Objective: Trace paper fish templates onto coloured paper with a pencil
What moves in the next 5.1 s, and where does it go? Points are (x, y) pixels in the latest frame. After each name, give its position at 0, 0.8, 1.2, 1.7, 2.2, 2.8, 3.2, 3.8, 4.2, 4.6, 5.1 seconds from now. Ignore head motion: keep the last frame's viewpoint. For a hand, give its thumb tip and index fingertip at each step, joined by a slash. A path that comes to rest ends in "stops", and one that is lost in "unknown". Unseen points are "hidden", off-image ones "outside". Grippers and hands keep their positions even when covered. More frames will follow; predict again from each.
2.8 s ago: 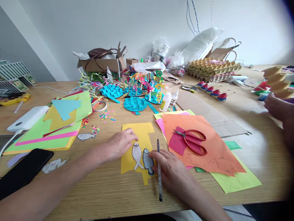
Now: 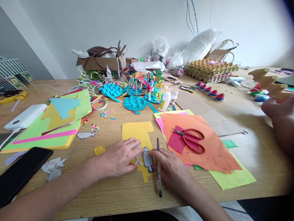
round striped paper fish: (54, 174) (54, 174) (54, 175) (51, 173) (125, 158) (127, 157) (127, 156) (128, 159) stops

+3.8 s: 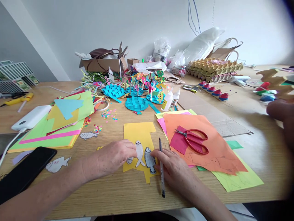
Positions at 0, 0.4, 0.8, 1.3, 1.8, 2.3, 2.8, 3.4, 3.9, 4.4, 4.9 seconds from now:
slim white paper fish with forked tail: (139, 152) (139, 152) (139, 152) (139, 152) (138, 146) (139, 146) (139, 146) (137, 150) (130, 145) stops
left hand: (132, 153)/(138, 163) (127, 153)/(132, 159) (127, 154)/(131, 162) (126, 153)/(134, 159) (143, 163)/(148, 165) (143, 165)/(152, 164) (143, 163)/(151, 163) (136, 159)/(144, 159) (134, 161)/(145, 162) (135, 163)/(149, 162) (137, 162)/(149, 163)

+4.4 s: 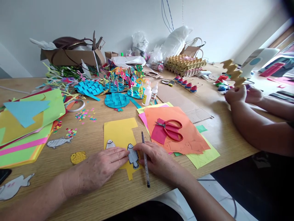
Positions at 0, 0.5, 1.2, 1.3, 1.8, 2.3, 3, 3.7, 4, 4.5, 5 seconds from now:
translucent pen with black ends: (146, 160) (145, 159) (147, 160) (147, 160) (147, 159) (158, 158) (149, 136) (147, 144) stops
left hand: (116, 163)/(131, 158) (118, 162)/(131, 159) (118, 162)/(131, 159) (118, 162)/(131, 159) (118, 162)/(131, 159) (120, 159)/(131, 161) (123, 162)/(134, 157) (122, 168)/(136, 157) stops
right hand: (140, 158)/(133, 153) (140, 158)/(133, 153) (141, 157)/(134, 152) (141, 157)/(134, 153) (142, 158)/(134, 152) (141, 149)/(136, 148) (134, 144)/(133, 143) (133, 150)/(129, 151) (133, 150)/(129, 151) (132, 150)/(130, 152) (133, 148)/(130, 149)

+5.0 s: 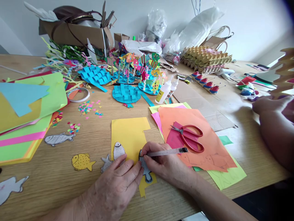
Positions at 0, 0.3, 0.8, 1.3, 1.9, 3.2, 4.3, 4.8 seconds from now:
translucent pen with black ends: (164, 153) (163, 151) (164, 149) stops
left hand: (135, 183)/(145, 169) (135, 183)/(145, 170) (133, 177)/(146, 170) (134, 175)/(144, 175) (132, 177)/(144, 175) (132, 175)/(145, 176) (134, 177)/(147, 173) (134, 177)/(147, 173)
right hand: (146, 157)/(143, 159) (147, 155)/(143, 157) (148, 152)/(145, 154) (148, 151)/(145, 152) (148, 150)/(145, 151) (150, 151)/(147, 152) stops

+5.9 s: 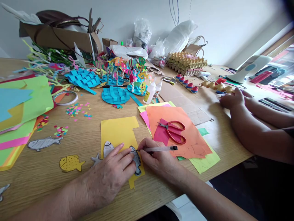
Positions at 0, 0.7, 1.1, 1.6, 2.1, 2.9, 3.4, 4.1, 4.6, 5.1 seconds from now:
translucent pen with black ends: (157, 149) (158, 153) (159, 155) (161, 159) (163, 162) (166, 169) (167, 172) (168, 176) stops
right hand: (143, 151)/(140, 154) (144, 154)/(141, 156) (144, 154)/(142, 157) (145, 157)/(143, 160) (146, 159)/(143, 162) (147, 165)/(144, 168) (147, 165)/(145, 169) (147, 167)/(146, 172) stops

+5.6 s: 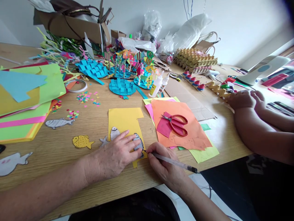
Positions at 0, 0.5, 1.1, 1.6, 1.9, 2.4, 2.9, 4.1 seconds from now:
translucent pen with black ends: (170, 161) (169, 161) (168, 162) (170, 165) (170, 167) (171, 169) (169, 170) (166, 163)
left hand: (132, 155)/(141, 152) (132, 154)/(139, 153) (127, 154)/(141, 154) (126, 153)/(142, 154) (126, 154)/(140, 156) (126, 154)/(140, 156) (125, 154)/(140, 156) (124, 151)/(140, 154)
right hand: (150, 153)/(149, 157) (149, 155)/(147, 159) (149, 155)/(147, 160) (151, 157)/(149, 162) (151, 158)/(150, 163) (152, 161)/(151, 166) (150, 163)/(147, 168) (147, 160)/(143, 164)

